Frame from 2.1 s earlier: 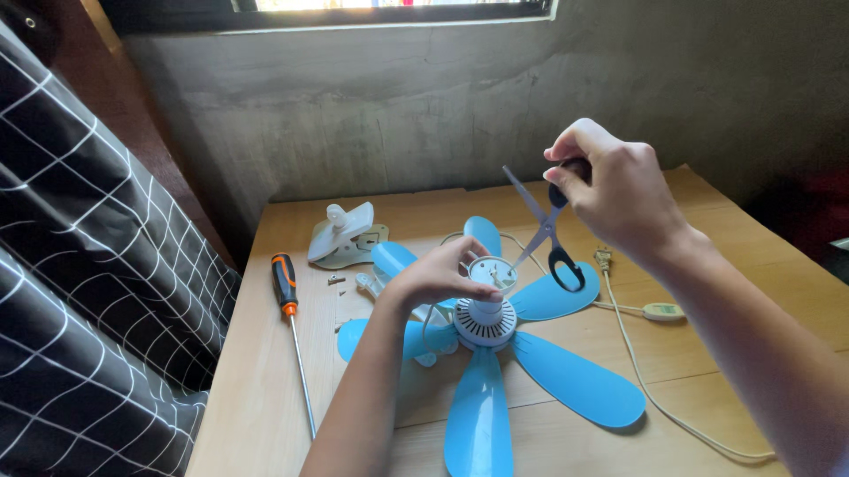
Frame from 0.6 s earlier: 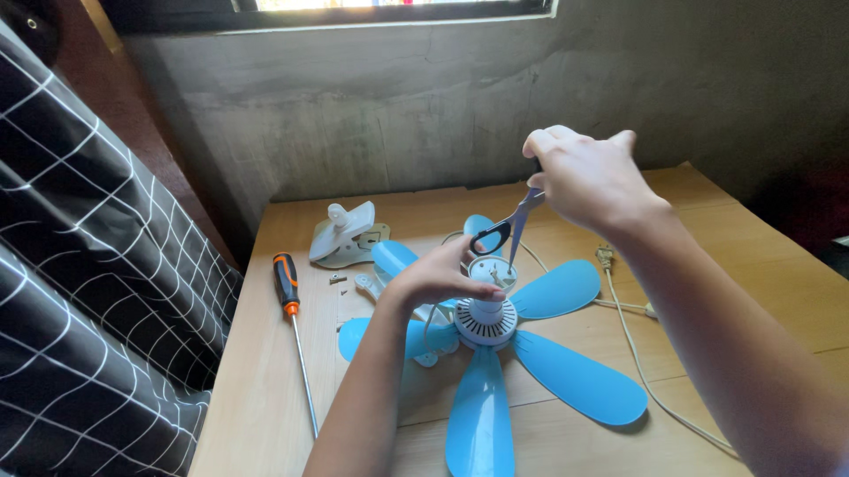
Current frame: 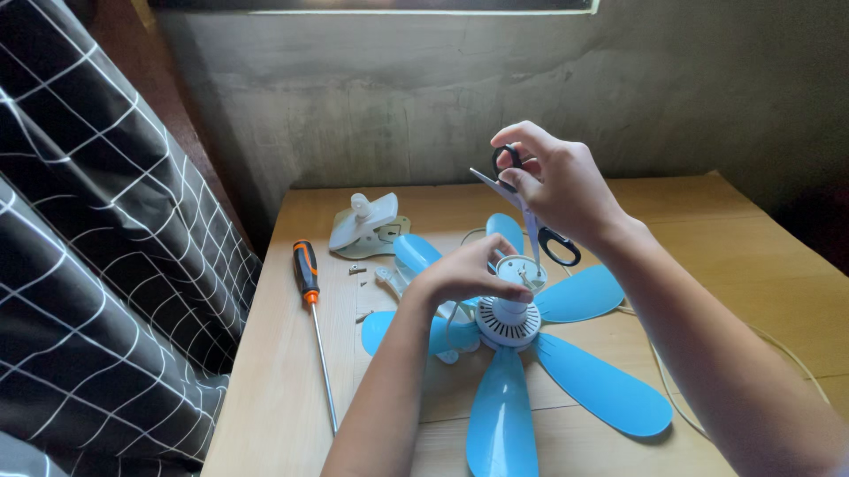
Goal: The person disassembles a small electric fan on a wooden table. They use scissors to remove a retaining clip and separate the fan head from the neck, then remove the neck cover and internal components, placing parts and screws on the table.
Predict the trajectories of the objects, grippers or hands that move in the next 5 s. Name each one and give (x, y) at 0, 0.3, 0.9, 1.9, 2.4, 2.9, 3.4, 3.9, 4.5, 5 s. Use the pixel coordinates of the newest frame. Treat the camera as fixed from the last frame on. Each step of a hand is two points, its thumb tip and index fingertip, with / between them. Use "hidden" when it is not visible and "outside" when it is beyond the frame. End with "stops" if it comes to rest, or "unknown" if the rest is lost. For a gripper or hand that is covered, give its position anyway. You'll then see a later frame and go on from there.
black-handled scissors: (528, 209) (525, 216) (568, 224) (491, 267) (581, 230) (589, 159) (561, 292) (566, 299) stops
right hand: (506, 176)/(497, 149) (499, 168)/(495, 167) (600, 179)/(593, 168) (478, 266)/(471, 258) (628, 192)/(608, 170) (638, 145)/(638, 146) (582, 293)/(587, 291) (545, 276)/(545, 273) (542, 278)/(548, 272) (546, 274)/(553, 273)

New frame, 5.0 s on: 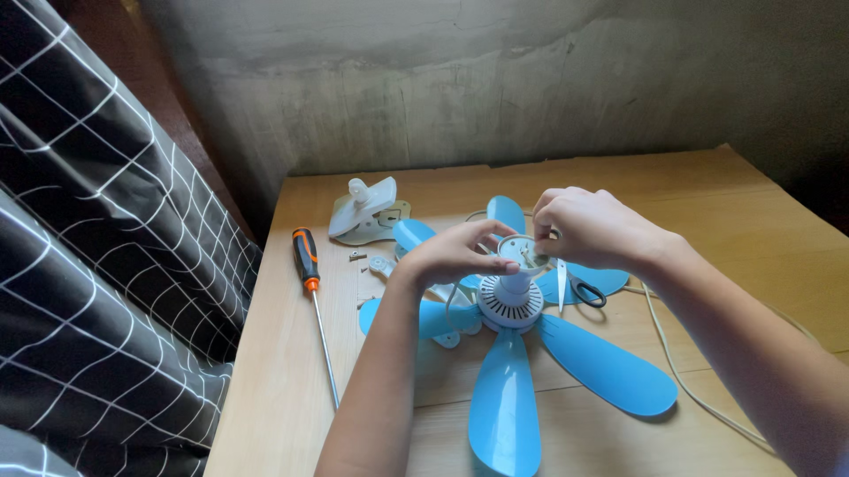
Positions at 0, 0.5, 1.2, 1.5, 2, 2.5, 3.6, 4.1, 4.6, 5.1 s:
small fan with blue blades: (511, 299) (510, 300) (511, 301) (510, 302) (510, 300) (510, 299) (508, 303) (510, 304) (552, 301) (571, 294)
small metal screw: hidden hidden hidden hidden hidden (533, 256) (494, 189) (358, 265) (369, 291) hidden
left hand: (515, 272)/(515, 240) (516, 272)/(516, 239) (515, 272)/(516, 239) (515, 272)/(516, 239) (515, 272)/(516, 239) (513, 269)/(515, 238) (490, 187)/(490, 178) (355, 257)/(351, 255) (373, 285)/(370, 283) (406, 298)/(404, 295)
right hand: (545, 253)/(552, 251) (546, 254)/(551, 251) (550, 249)/(552, 250) (547, 255)/(549, 252) (544, 255)/(544, 248) (539, 253)/(536, 245) (504, 187)/(489, 189) (388, 340)/(379, 304) (437, 347)/(428, 301) (464, 302)/(457, 279)

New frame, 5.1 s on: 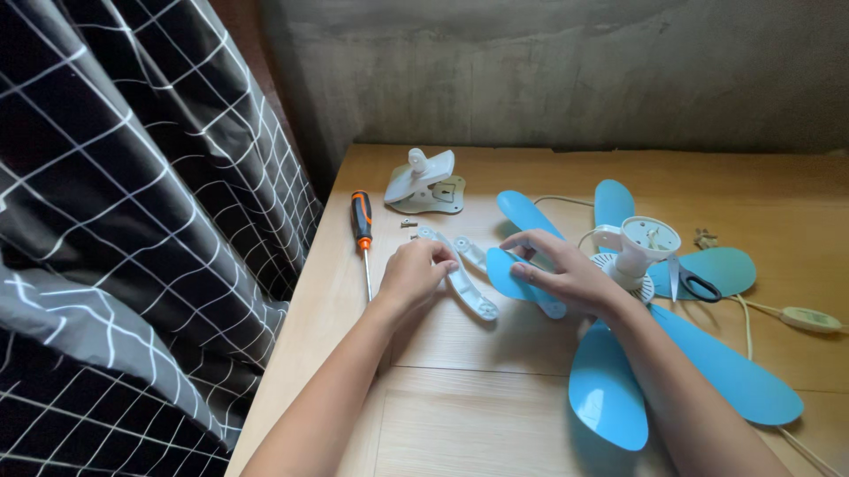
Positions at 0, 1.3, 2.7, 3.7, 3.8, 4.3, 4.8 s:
black-handled scissors: (677, 269) (677, 269) (533, 183) (503, 164) (498, 165) (487, 160) (487, 151)
small fan with blue blades: (624, 276) (617, 282) (503, 313) (494, 299) stops
left hand: (454, 265)/(452, 262) (654, 262)/(613, 204) (526, 310)/(499, 251) (517, 306)/(494, 252) (515, 309)/(495, 254) (506, 196)/(467, 175) (506, 186)/(491, 169)
right hand: (512, 272)/(507, 251) (696, 250)/(699, 245) (535, 208)/(538, 201) (520, 199)/(522, 190) (514, 205)/(518, 193) (499, 224)/(517, 217) (490, 228)/(509, 217)

